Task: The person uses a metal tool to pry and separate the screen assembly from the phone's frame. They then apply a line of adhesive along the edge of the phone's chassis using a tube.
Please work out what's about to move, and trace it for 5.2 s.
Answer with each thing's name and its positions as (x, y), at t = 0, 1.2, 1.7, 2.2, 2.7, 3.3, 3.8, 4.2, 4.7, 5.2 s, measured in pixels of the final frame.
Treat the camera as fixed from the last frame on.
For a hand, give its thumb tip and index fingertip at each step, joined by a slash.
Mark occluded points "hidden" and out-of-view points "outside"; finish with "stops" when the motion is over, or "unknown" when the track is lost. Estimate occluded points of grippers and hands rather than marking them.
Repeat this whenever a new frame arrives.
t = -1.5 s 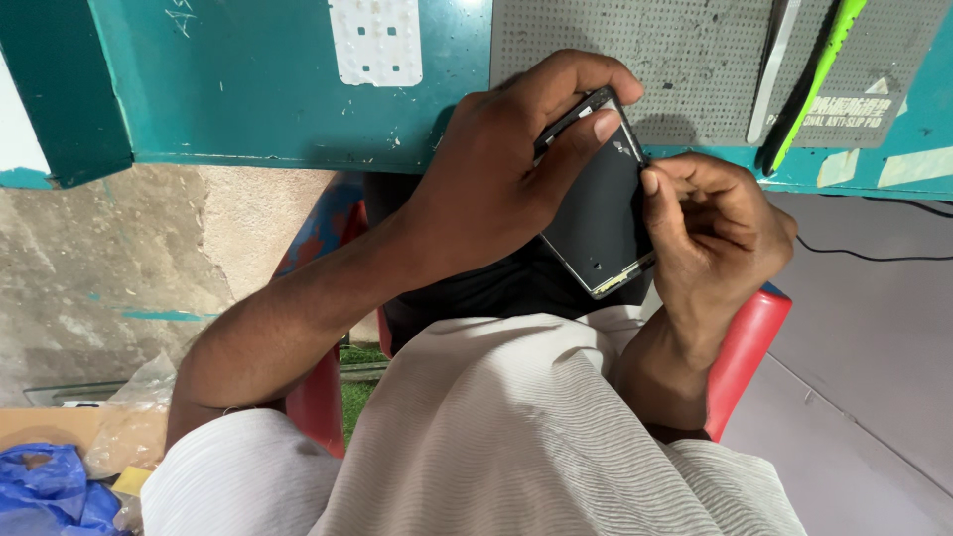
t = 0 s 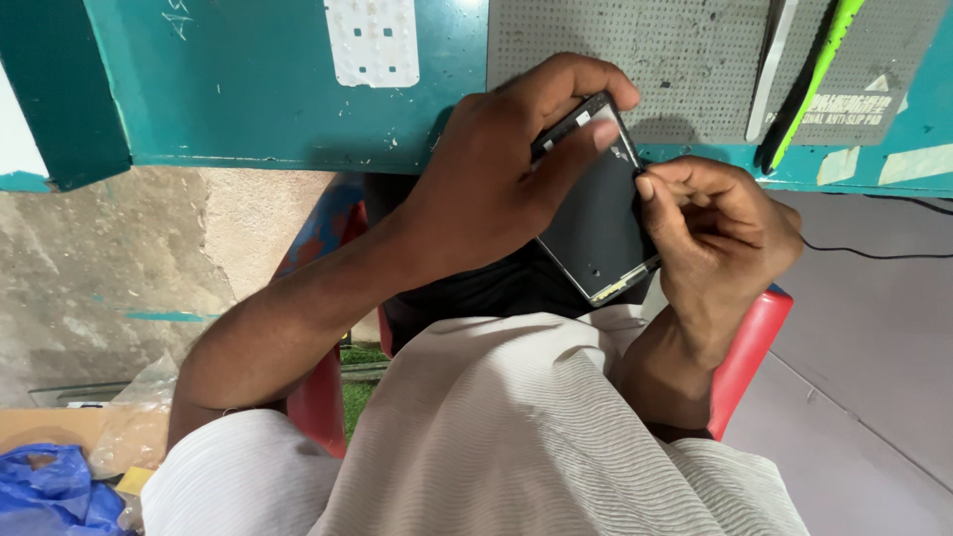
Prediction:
black phone chassis frame: (591, 205) (609, 224) (613, 222) (616, 235) (614, 234) (606, 238) (610, 232) (608, 230) (605, 230) (603, 223)
left hand: (615, 132)/(616, 99) (614, 155)/(612, 139) (615, 151)/(614, 139) (617, 165)/(622, 152) (614, 164)/(621, 151) (604, 170)/(610, 158) (607, 169)/(613, 151) (611, 166)/(616, 147) (613, 171)/(619, 162) (614, 159)/(618, 151)
right hand: (644, 175)/(662, 174) (652, 185)/(674, 151) (655, 189)/(678, 158) (660, 200)/(680, 176) (656, 199)/(683, 176) (647, 204)/(664, 187) (659, 180)/(673, 171) (662, 181)/(672, 171) (655, 178)/(668, 177) (649, 172)/(665, 185)

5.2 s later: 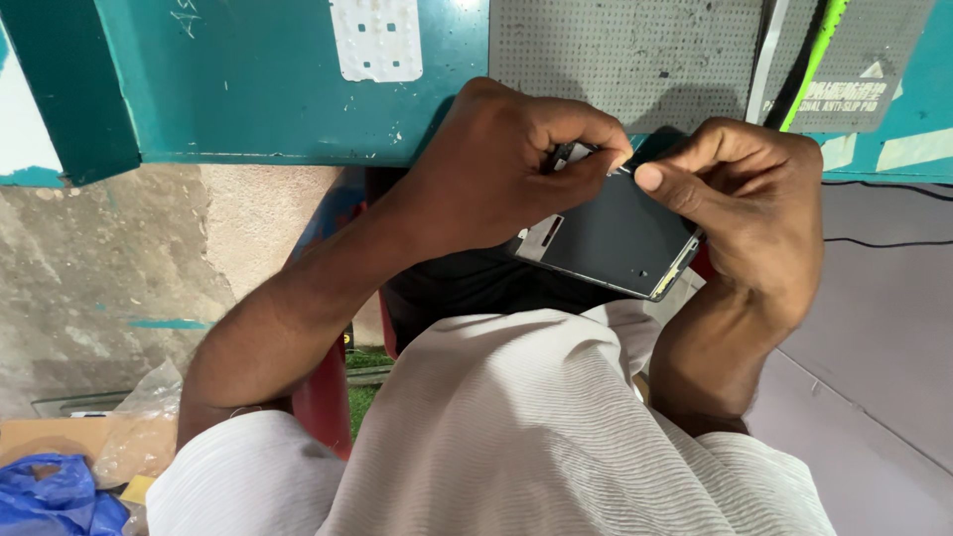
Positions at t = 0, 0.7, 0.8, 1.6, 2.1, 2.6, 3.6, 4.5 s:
black phone chassis frame: (605, 222) (604, 222) (605, 222) (612, 203) (601, 208) (602, 210) (597, 191) (591, 136)
left hand: (614, 158)/(618, 149) (614, 165)/(618, 157) (614, 164)/(618, 155) (611, 147)/(650, 84) (614, 136)/(650, 79) (616, 141)/(657, 82) (583, 81)/(605, 34) (550, 68)/outside
right hand: (648, 171)/(664, 183) (641, 168)/(666, 188) (647, 172)/(666, 186) (663, 168)/(662, 148) (645, 155)/(646, 154) (647, 158)/(650, 140) (704, 205)/(690, 197) (654, 203)/(609, 216)

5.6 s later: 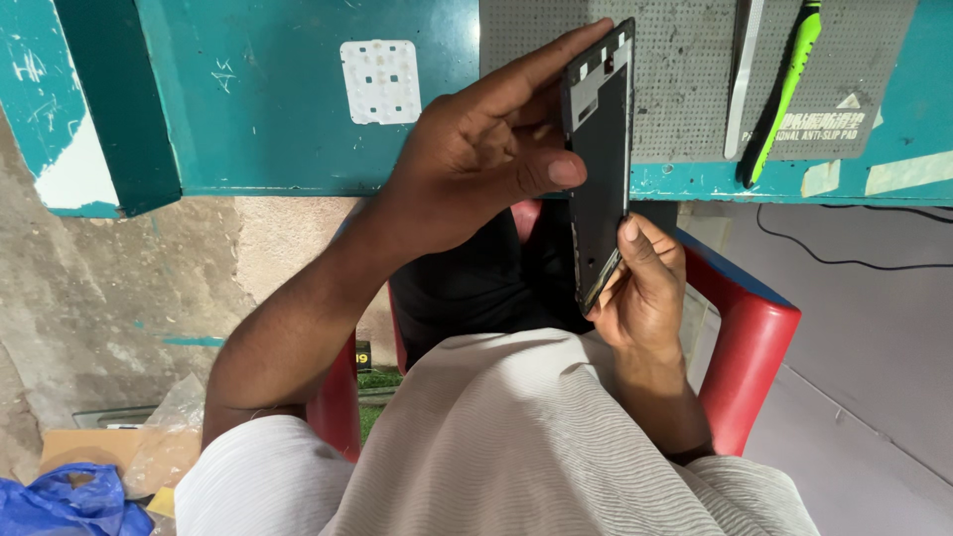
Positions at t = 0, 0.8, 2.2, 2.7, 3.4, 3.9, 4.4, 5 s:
black phone chassis frame: (599, 170) (609, 211) (669, 342) (665, 345) (648, 334) (642, 328) (644, 308) (650, 301)
left hand: (573, 180)/(580, 45) (574, 293)/(627, 158) (590, 454)/(666, 324) (587, 458)/(669, 331) (582, 434)/(663, 315) (577, 420)/(659, 309) (573, 414)/(665, 264) (579, 403)/(663, 240)
right hand: (639, 222)/(596, 236) (649, 255)/(602, 268) (731, 284)/(702, 233) (729, 290)/(697, 245) (715, 271)/(689, 220) (713, 267)/(689, 216) (759, 262)/(756, 211) (692, 261)/(703, 246)

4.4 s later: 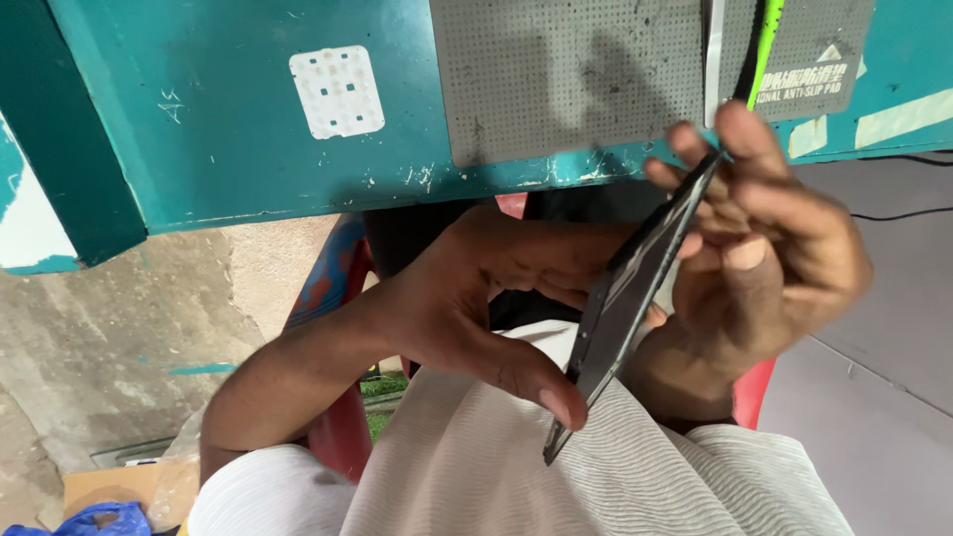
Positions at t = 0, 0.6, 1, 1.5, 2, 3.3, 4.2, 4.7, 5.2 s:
black phone chassis frame: (625, 305) (633, 295) (635, 293) (633, 293) (629, 295) (605, 294) (605, 284) stops
small thin black strip: hidden hidden hidden (682, 249) (739, 232) (735, 245) (728, 227) (699, 229) (696, 235)
left hand: (556, 427)/(647, 253) (566, 411)/(643, 226) (572, 414)/(646, 211) (573, 411)/(639, 202) (572, 409)/(645, 222) (539, 389)/(637, 225) (545, 378)/(634, 226) (554, 370)/(634, 215) (549, 375)/(633, 215)
right hand: (750, 240)/(743, 184) (675, 247)/(687, 228) (673, 243)/(688, 224) (688, 244)/(685, 227) (739, 223)/(724, 207) (752, 233)/(755, 218) (734, 225)/(743, 209) (715, 223)/(734, 204) (716, 227)/(736, 204)

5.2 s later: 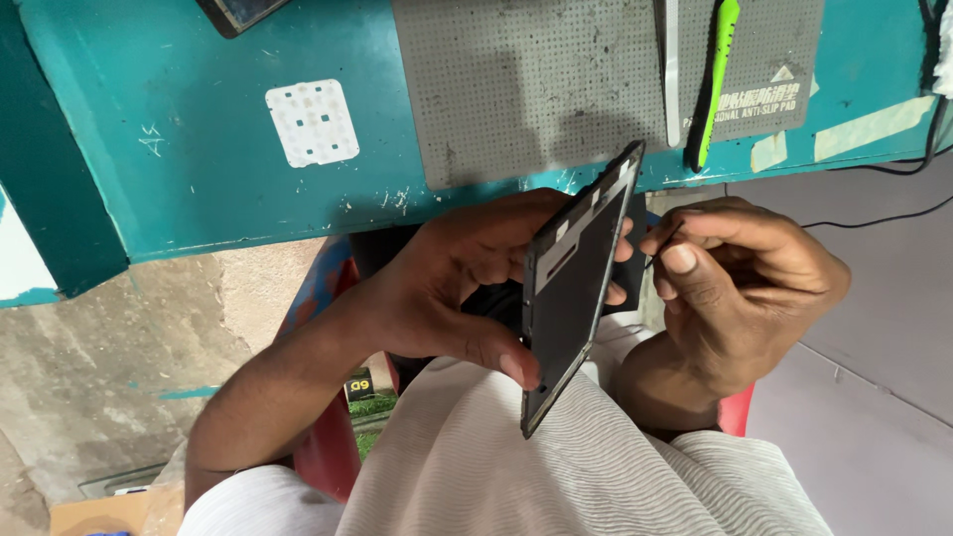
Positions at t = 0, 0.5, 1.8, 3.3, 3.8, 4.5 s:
black phone chassis frame: (573, 292) (574, 292) (580, 294) (599, 287) (603, 290) (589, 284)
left hand: (520, 388)/(598, 231) (520, 389)/(599, 226) (524, 391)/(600, 229) (553, 393)/(608, 230) (548, 402)/(608, 266) (540, 396)/(602, 262)
right hand: (679, 239)/(696, 217) (670, 243)/(693, 221) (678, 241)/(694, 224) (645, 227)/(689, 195) (646, 236)/(668, 222) (623, 235)/(647, 214)

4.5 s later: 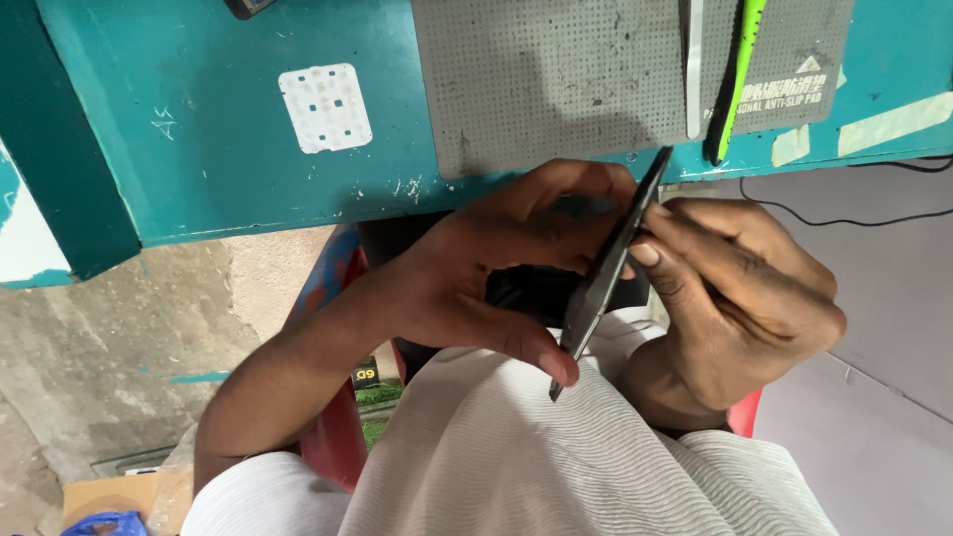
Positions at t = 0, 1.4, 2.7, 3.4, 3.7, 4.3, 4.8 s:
black phone chassis frame: (605, 277) (582, 263) (573, 274) (545, 144) (525, 116) (519, 91) (536, 67)
left hand: (552, 391)/(620, 254) (526, 336)/(587, 241) (513, 338)/(580, 157) (490, 177)/(559, 32) (472, 104)/(538, 39) (533, 201)/outside (523, 251)/outside
right hand: (641, 227)/(668, 205) (630, 238)/(661, 218) (639, 250)/(648, 241) (638, 180)/(653, 166) (560, 226)/(591, 198) (560, 200)/(572, 186) (549, 186)/(565, 171)

